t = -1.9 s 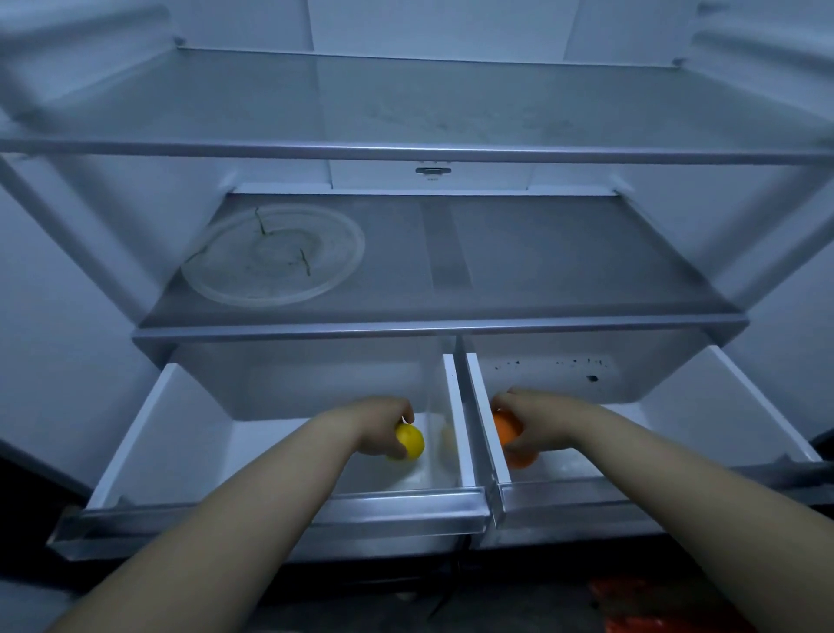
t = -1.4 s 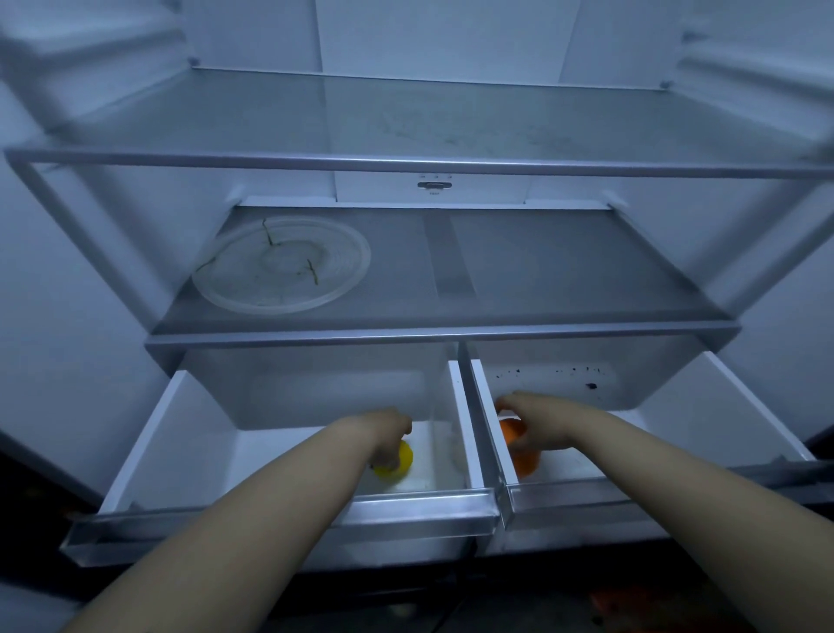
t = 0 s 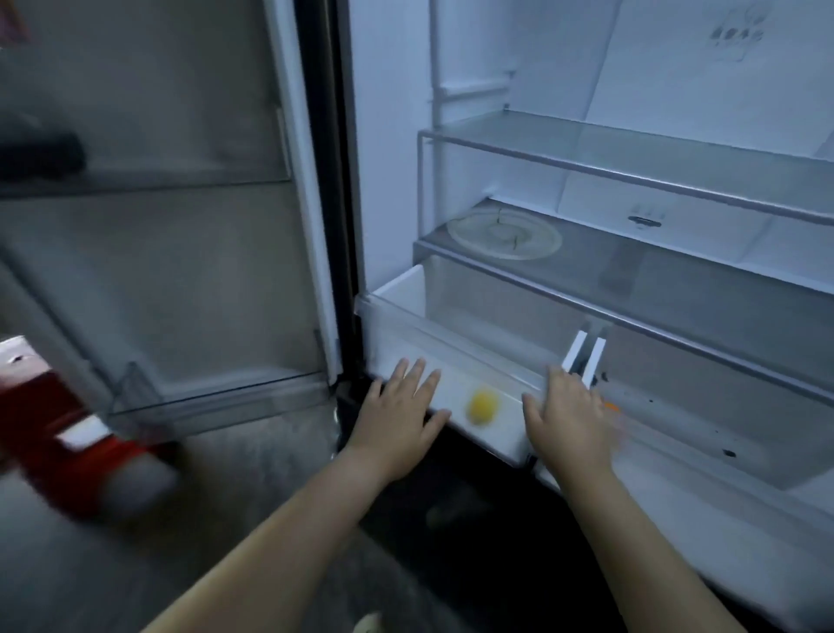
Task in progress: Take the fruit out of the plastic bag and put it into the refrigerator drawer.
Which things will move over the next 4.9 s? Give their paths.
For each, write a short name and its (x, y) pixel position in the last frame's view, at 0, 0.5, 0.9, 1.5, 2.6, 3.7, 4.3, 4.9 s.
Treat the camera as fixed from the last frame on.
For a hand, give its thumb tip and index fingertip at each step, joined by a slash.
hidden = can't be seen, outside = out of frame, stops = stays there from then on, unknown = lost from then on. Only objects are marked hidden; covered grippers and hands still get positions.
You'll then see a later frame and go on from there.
left hand: (445, 406)/(435, 366) outside unknown
right hand: (530, 399)/(545, 386) (69, 412)/(88, 350) outside unknown

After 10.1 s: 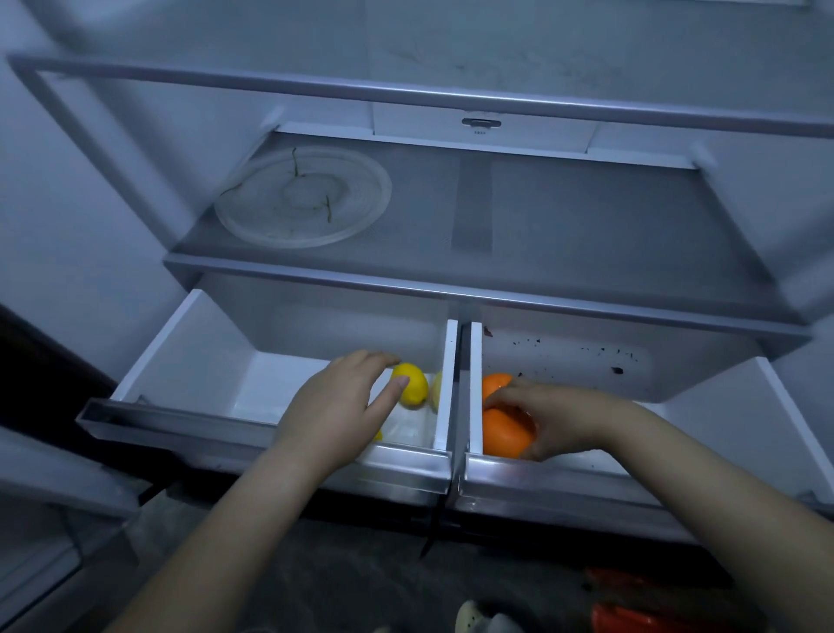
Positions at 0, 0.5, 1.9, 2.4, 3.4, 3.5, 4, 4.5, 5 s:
orange: (506, 431) (493, 491) hidden hidden hidden hidden hidden hidden hidden
right hand: (513, 456)/(479, 399) (505, 400)/(506, 363) unknown

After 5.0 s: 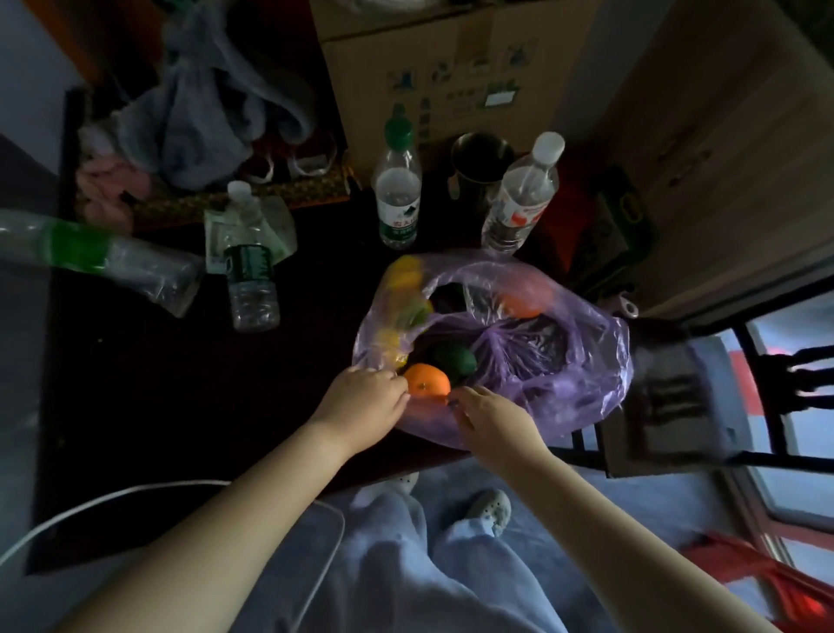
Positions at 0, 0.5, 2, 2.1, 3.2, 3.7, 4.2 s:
orange: (425, 386) (437, 386) (468, 377) (494, 385) outside hidden hidden
dark green avocado: (452, 360) (451, 359) (536, 415) (581, 427) hidden hidden hidden
left hand: (406, 389)/(398, 396) (437, 380)/(441, 346) (481, 409)/(479, 343) (507, 423)/(507, 344) outside unknown
right hand: (454, 405)/(447, 393) (460, 368)/(451, 340) (522, 433)/(550, 389) (560, 448)/(598, 402) unknown

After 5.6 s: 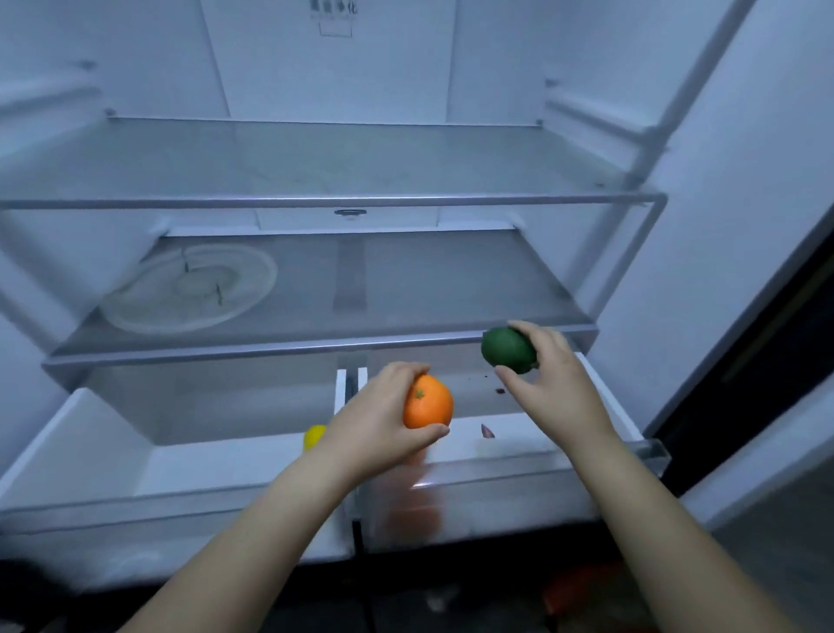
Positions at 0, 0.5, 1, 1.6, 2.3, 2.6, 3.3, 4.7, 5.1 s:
orange: (425, 403) (463, 410) (465, 448) (460, 453) (473, 437) hidden hidden hidden hidden
dark green avocado: (508, 348) (487, 304) (482, 306) (480, 305) (499, 296) (499, 296) hidden hidden hidden
left hand: (446, 424)/(430, 360) (476, 431)/(468, 382) (468, 465)/(475, 422) (465, 460)/(471, 428) (411, 391)/(394, 359) (220, 507)/(181, 455) unknown
right hand: (501, 367)/(507, 323) (485, 316)/(494, 286) (480, 315)/(490, 288) (479, 318)/(493, 284) (450, 323)/(456, 285) (314, 435)/(303, 372) unknown

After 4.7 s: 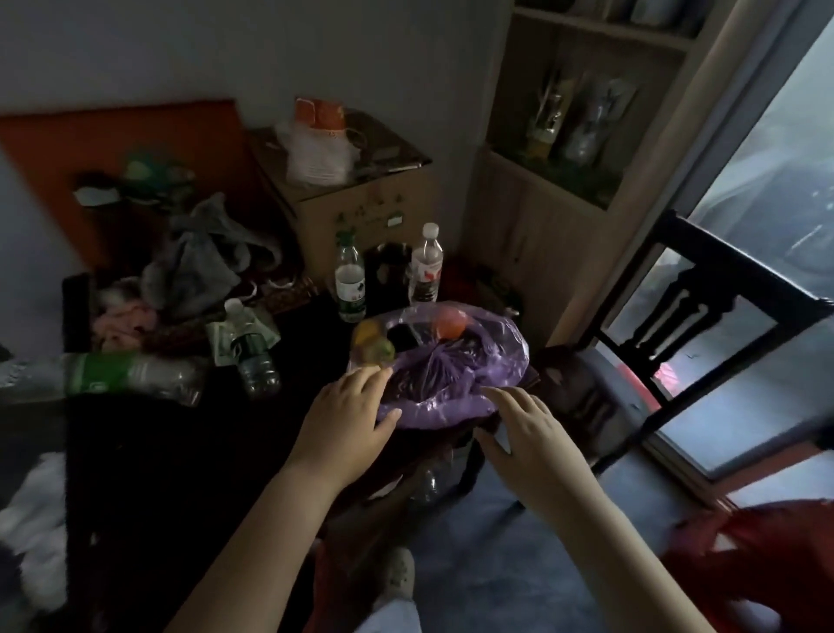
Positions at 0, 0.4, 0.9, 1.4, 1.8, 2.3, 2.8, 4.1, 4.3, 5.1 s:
yellow lemon: hidden hidden hidden (373, 366) (373, 366) (380, 365) (376, 382) (739, 425) outside hidden
green-yellow tomato: (378, 352) (378, 352) (378, 352) (378, 352) (378, 352) (377, 352) (387, 370) (819, 485) outside hidden
purple plastic bag: (440, 363) (440, 363) (444, 353) (431, 343) (426, 345) (417, 341) (417, 341) (417, 341) (417, 341) hidden
left hand: (400, 404)/(389, 361) (404, 359)/(407, 333) (385, 366)/(383, 344) (365, 345)/(346, 316) (355, 343)/(340, 316) (386, 363)/(381, 355) (374, 387)/(375, 366) (734, 474)/(792, 391) outside unknown
right hand: (476, 433)/(483, 392) (429, 346)/(428, 320) (415, 344)/(400, 328) (400, 309)/(391, 282) (393, 311)/(386, 287) (385, 340)/(373, 323) (390, 370)/(382, 338) (801, 502)/outside outside unknown

